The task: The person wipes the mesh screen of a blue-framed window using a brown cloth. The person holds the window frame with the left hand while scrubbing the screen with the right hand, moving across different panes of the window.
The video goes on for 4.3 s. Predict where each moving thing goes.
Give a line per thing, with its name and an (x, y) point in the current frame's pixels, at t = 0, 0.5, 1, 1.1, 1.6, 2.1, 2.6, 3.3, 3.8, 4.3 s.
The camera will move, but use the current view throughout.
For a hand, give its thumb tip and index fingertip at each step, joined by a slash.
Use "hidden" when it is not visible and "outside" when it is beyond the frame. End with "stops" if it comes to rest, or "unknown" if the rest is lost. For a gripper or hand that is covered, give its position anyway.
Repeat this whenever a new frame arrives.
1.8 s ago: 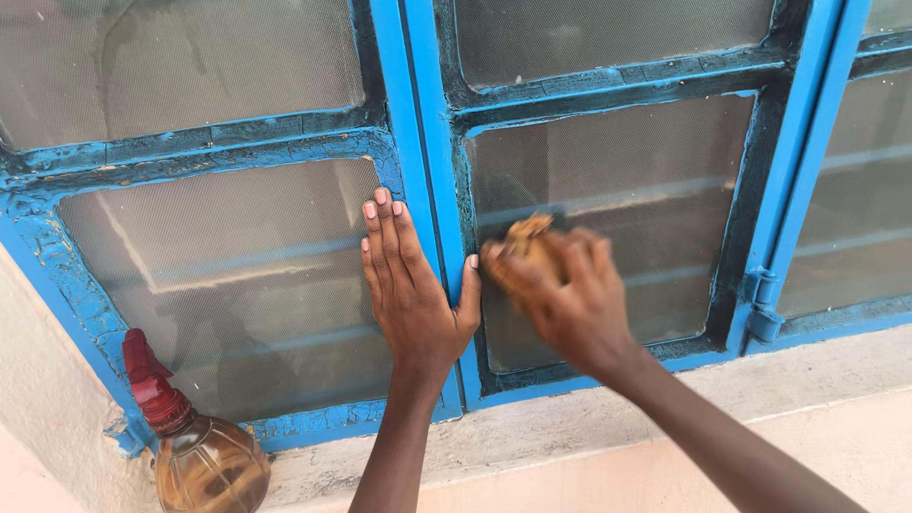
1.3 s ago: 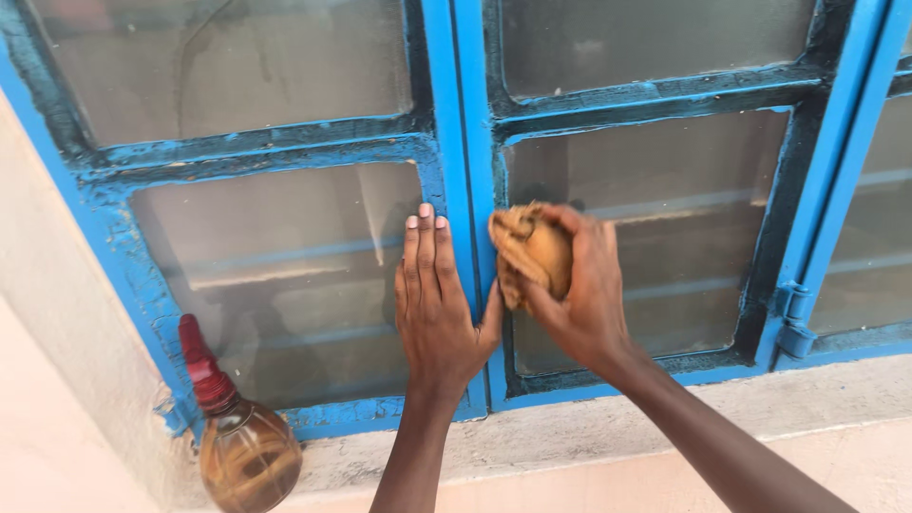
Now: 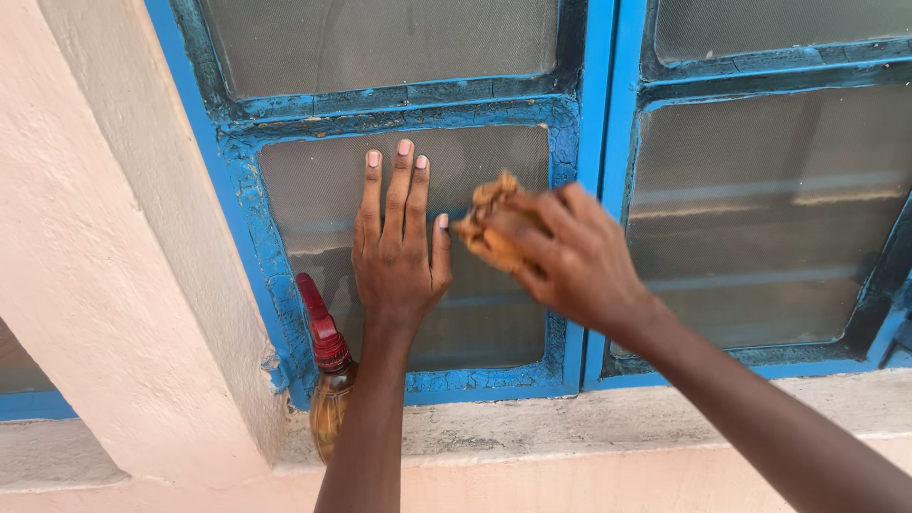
crumpled brown cloth: (499, 225) (508, 219) (476, 298) (491, 239) (464, 338) (473, 155) (450, 229) (425, 184) (404, 385) (403, 239)
left hand: (440, 216)/(421, 160) (439, 217)/(419, 163) (425, 219)/(406, 165) (425, 219)/(406, 165) (424, 223)/(407, 167) (407, 198)/(406, 193) (348, 226)/(337, 217) (340, 225)/(328, 215) (338, 225)/(327, 213) (341, 221)/(331, 230)
right hand: (505, 264)/(490, 221) (520, 246)/(499, 211) (486, 329)/(465, 296) (493, 272)/(486, 228) (474, 365)/(452, 335) (477, 185)/(470, 125) (454, 261)/(438, 202) (423, 212)/(419, 160) (419, 396)/(391, 382) (413, 277)/(410, 230)

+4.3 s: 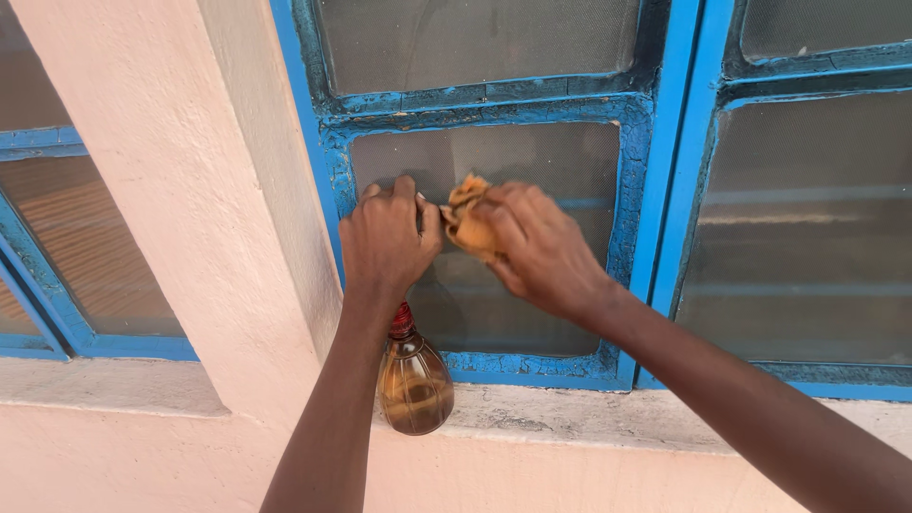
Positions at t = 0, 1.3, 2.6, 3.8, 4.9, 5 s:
crumpled brown cloth: (473, 219) (490, 167) (784, 247) (723, 288) (723, 296) (769, 279)
left hand: (419, 201)/(409, 209) (413, 199)/(404, 209) (415, 198)/(402, 212) (669, 313)/(678, 257) (677, 317)/(678, 264) (673, 319)/(676, 265)
right hand: (479, 255)/(481, 211) (502, 206)/(502, 150) (770, 274)/(787, 236) (703, 308)/(723, 280) (697, 313)/(731, 279) (731, 291)/(799, 262)

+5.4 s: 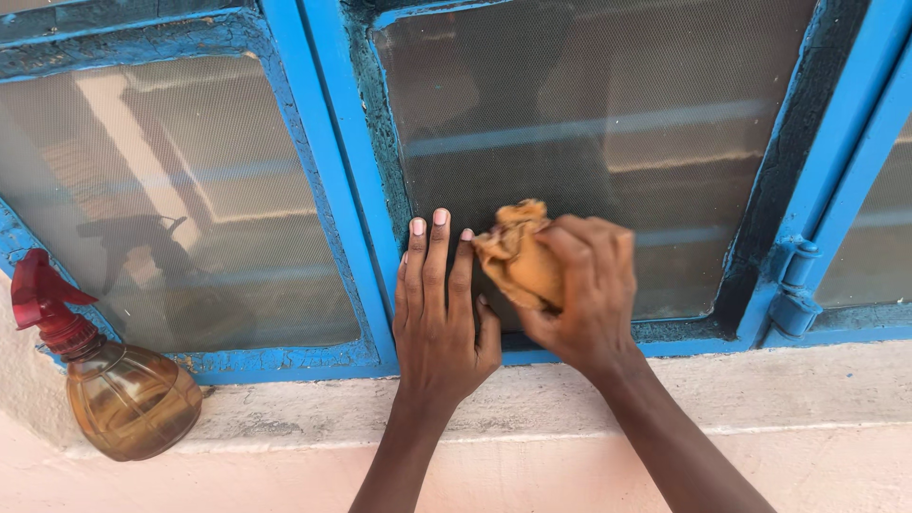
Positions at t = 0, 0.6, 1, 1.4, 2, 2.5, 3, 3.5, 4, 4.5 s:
crumpled brown cloth: (522, 258) (611, 225) (546, 245) (589, 238) (551, 358) (576, 336) (571, 345) (620, 324) (633, 328) (789, 251)
left hand: (478, 294)/(464, 235) (480, 295)/(468, 233) (477, 296)/(463, 236) (481, 299)/(468, 236) (486, 349)/(484, 340) (498, 336)/(495, 341) (498, 339)/(496, 340) (503, 341)/(503, 338) (567, 279)/(560, 266) (579, 219)/(576, 215)
right hand: (511, 278)/(547, 231) (569, 240)/(621, 210) (533, 261)/(569, 222) (572, 251)/(612, 223) (553, 384)/(560, 335) (569, 360)/(592, 311) (556, 371)/(590, 322) (608, 342)/(647, 311) (624, 343)/(662, 307) (762, 266)/(830, 212)

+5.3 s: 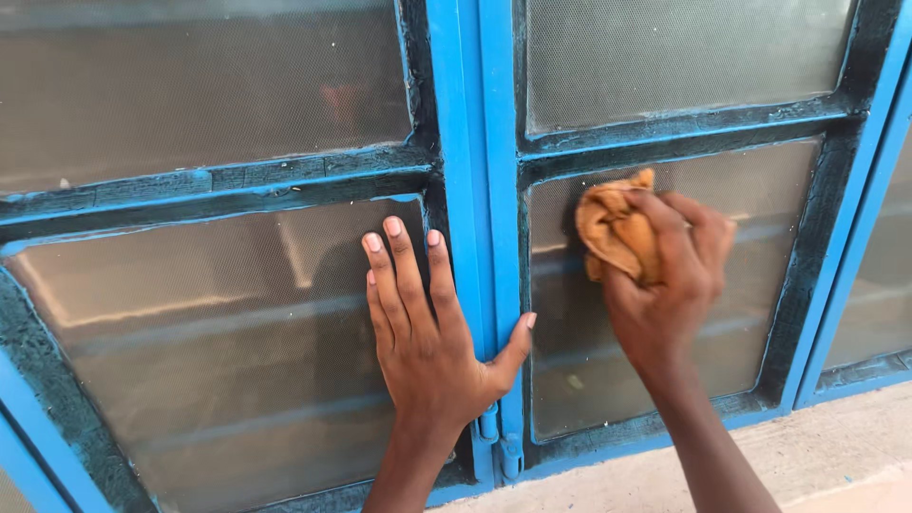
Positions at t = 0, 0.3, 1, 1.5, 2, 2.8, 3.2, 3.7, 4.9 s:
crumpled brown cloth: (621, 228) (587, 312) (662, 297) (663, 237) (660, 245) (784, 162) (685, 89) (797, 84) outside
left hand: (526, 312)/(427, 236) (526, 302)/(430, 225) (511, 281)/(424, 215) (495, 151)/(409, 92) (513, 170)/(439, 118) (556, 222)/(481, 164) (560, 224)/(480, 164) (558, 219)/(481, 161) (886, 89)/outside
right hand: (615, 251)/(633, 206) (584, 320)/(597, 278) (651, 321)/(664, 286) (681, 270)/(653, 226) (656, 283)/(648, 275) (739, 214)/(766, 174) (669, 137)/(687, 81) (773, 126)/(794, 79) outside

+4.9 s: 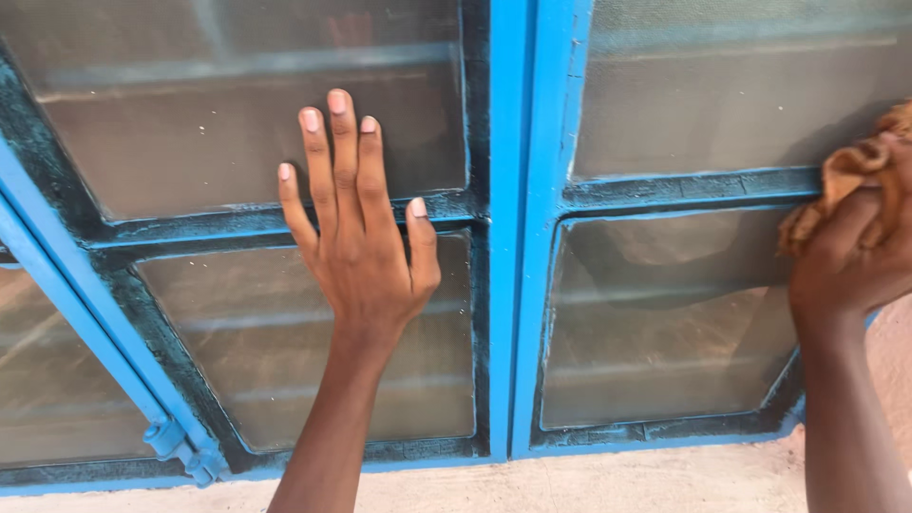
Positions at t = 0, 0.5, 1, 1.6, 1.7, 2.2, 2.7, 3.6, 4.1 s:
crumpled brown cloth: (852, 192) (651, 209) (898, 168) (853, 174) (908, 172) (595, 211) (850, 179) (611, 275) (551, 320)
left hand: (411, 206)/(367, 126) (405, 204)/(367, 125) (424, 209)/(379, 131) (422, 213)/(374, 133) (422, 212)/(373, 131) (418, 221)/(369, 143) (407, 221)/(362, 141) (414, 228)/(356, 151) (445, 309)/(384, 252)
right hand: (867, 190)/(868, 142) (615, 222)/(621, 196) (900, 163)/(898, 139) (833, 170)/(839, 153) (904, 157)/(900, 140) (568, 234)/(565, 213) (858, 165)/(857, 141) (604, 337)/(599, 263) (551, 349)/(568, 303)

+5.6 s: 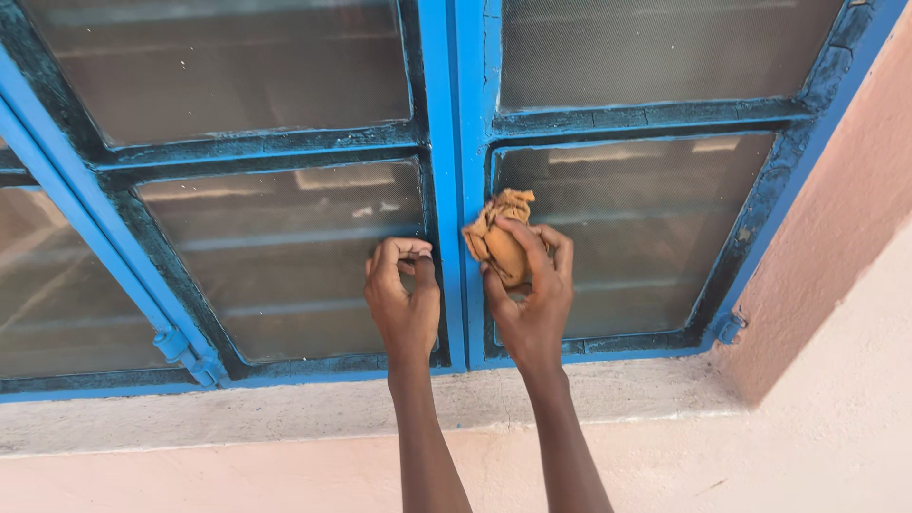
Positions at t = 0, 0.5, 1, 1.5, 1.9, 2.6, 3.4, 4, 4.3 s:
crumpled brown cloth: (500, 238) (514, 244) (532, 211) (520, 200) (501, 267) (504, 275) (542, 314) (618, 332) (496, 353)
left hand: (424, 256)/(427, 253) (424, 256)/(431, 253) (424, 259)/(429, 255) (423, 258)/(430, 252) (422, 259)/(427, 255) (422, 259)/(427, 255) (463, 263)/(432, 258) (491, 284)/(421, 259) (491, 282)/(422, 256)
right hand: (483, 266)/(501, 219) (495, 263)/(522, 229) (510, 223)/(550, 210) (524, 221)/(549, 187) (497, 283)/(510, 261) (491, 297)/(508, 272) (544, 336)/(541, 307) (608, 341)/(638, 327) (502, 378)/(508, 346)

